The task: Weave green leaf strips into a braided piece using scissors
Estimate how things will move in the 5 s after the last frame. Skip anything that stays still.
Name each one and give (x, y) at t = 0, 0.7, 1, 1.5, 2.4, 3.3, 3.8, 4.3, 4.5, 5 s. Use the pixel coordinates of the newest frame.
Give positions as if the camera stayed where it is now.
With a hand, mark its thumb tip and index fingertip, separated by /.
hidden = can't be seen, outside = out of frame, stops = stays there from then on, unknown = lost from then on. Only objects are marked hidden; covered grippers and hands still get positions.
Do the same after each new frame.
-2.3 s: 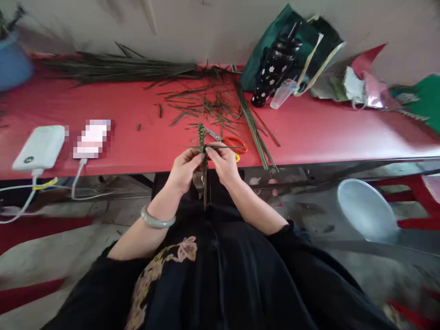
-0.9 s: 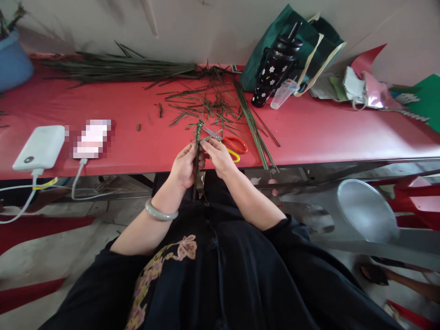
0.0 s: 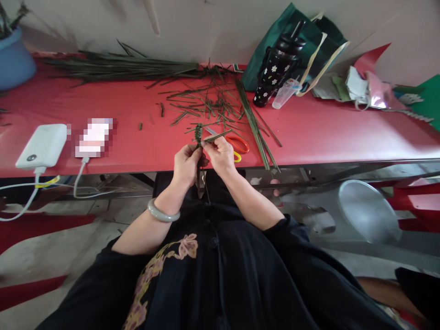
left hand: (203, 147)/(200, 151) (203, 146)/(192, 139) (200, 147)/(194, 141) (199, 146)/(198, 145) (195, 140)/(193, 144) (195, 144)/(193, 147) (197, 147)/(196, 148) (198, 148)/(196, 142) (198, 146)/(198, 148) (200, 145)/(199, 152)
right hand: (202, 141)/(202, 143) (199, 140)/(200, 141) (199, 139)/(200, 143) (197, 141)/(196, 142) (198, 133)/(198, 138) (199, 134)/(197, 134) (196, 140)/(195, 141) (199, 137)/(198, 140) stops

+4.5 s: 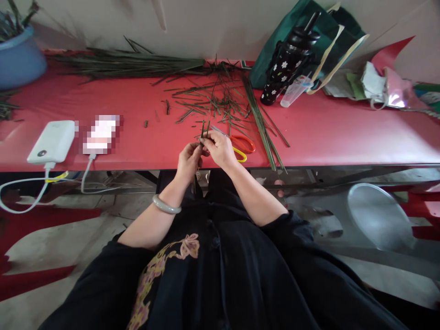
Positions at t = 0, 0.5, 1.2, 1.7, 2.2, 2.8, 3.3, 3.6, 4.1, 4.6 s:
braided green leaf piece: (202, 141) (205, 140) (202, 131) (197, 104) (203, 93) (205, 103) (208, 106) (208, 105) (206, 107) (206, 108)
left hand: (202, 145)/(202, 147) (205, 144)/(204, 151) (200, 131)/(198, 131) (195, 106)/(194, 108) (203, 97)/(199, 99) (205, 106)/(205, 107) (208, 107)/(208, 110) (208, 108)/(208, 109) (207, 111)/(205, 111) (206, 113)/(205, 112)
right hand: (202, 139)/(200, 139) (203, 136)/(202, 139) (204, 128)/(200, 128) (201, 101)/(198, 102) (207, 89)/(206, 89) (208, 102)/(201, 101) (208, 99)/(207, 105) (209, 98)/(209, 104) (207, 102)/(207, 107) (210, 110)/(208, 109)

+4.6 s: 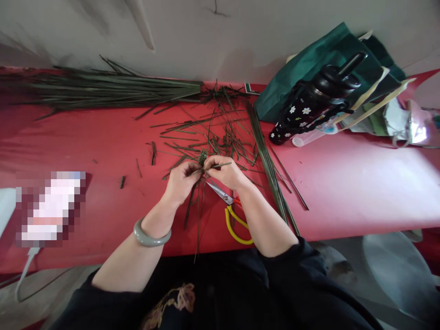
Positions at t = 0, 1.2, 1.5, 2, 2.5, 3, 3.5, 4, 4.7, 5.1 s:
braided green leaf piece: (202, 167) (201, 165) (200, 166) (199, 168) (196, 167) (196, 162) (197, 162) (204, 158) (194, 164) (193, 162)
left hand: (203, 173)/(201, 170) (202, 172)/(201, 171) (202, 167)/(199, 171) (201, 167)/(199, 171) (196, 170)/(193, 169) (188, 170)/(189, 169) (193, 165)/(190, 166) (192, 161)/(194, 167) (194, 163)/(193, 167) (191, 161)/(191, 165)
right hand: (207, 171)/(205, 169) (207, 170)/(200, 167) (206, 167)/(202, 164) (204, 166)/(201, 166) (201, 167)/(198, 167) (211, 159)/(210, 160) (203, 162)/(200, 162) (207, 160)/(204, 160) (198, 168)/(196, 168) (202, 163)/(199, 165)

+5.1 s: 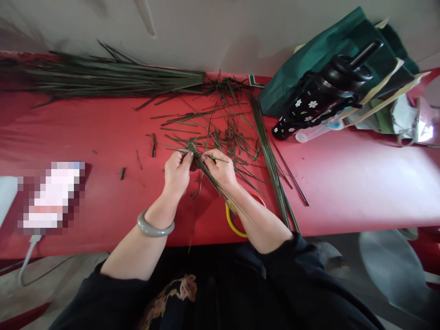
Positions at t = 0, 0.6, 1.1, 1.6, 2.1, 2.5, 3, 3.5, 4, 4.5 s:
braided green leaf piece: (195, 155) (200, 155) (201, 155) (202, 155) (201, 155) (200, 155) (198, 156) (197, 157) (192, 153) (191, 145)
left hand: (192, 153)/(193, 157) (200, 164)/(201, 157) (202, 159)/(200, 156) (200, 156)/(199, 166) (201, 155)/(201, 163) (199, 152)/(198, 163) (196, 155)/(195, 157) (191, 153)/(190, 159) (194, 154)/(190, 157) (188, 151)/(195, 151)

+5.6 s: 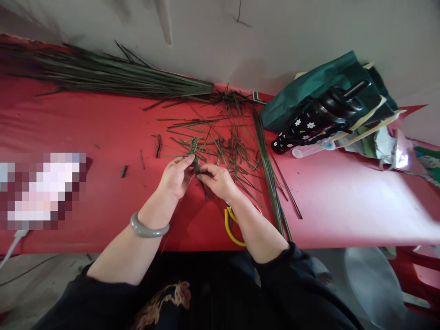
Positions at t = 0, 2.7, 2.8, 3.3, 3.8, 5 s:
braided green leaf piece: (195, 158) (199, 178) (205, 189) (206, 207) (203, 210) (212, 223)
left hand: (194, 155)/(189, 162) (202, 178)/(194, 181) (207, 190)/(199, 191) (209, 214)/(205, 208) (204, 213)/(200, 209) (210, 233)/(203, 232)

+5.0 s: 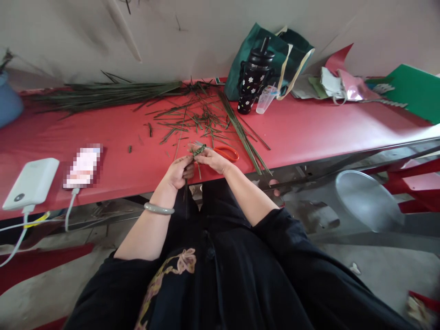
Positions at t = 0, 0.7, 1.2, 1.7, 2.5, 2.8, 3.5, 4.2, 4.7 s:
braided green leaf piece: (195, 154) (192, 153) (191, 152) (186, 149) (176, 149) (178, 151) (173, 151) (175, 151) (181, 153)
red and yellow handled scissors: (221, 153) (221, 153) (221, 153) (221, 153) (218, 165) (208, 177) (200, 182) (207, 161) (214, 150)
left hand: (194, 158)/(191, 162) (191, 155)/(188, 159) (191, 153)/(190, 160) (185, 150)/(187, 154) (176, 151)/(178, 155) (179, 152)/(181, 156) (174, 152)/(176, 157) (174, 153)/(177, 156) (184, 156)/(184, 155)
right hand: (194, 158)/(187, 149) (193, 155)/(191, 156) (194, 154)/(190, 154) (197, 154)/(194, 148) (212, 172)/(213, 165) (203, 170)/(200, 176) (198, 173)/(193, 182) (197, 161)/(202, 158) (197, 159)/(199, 159)

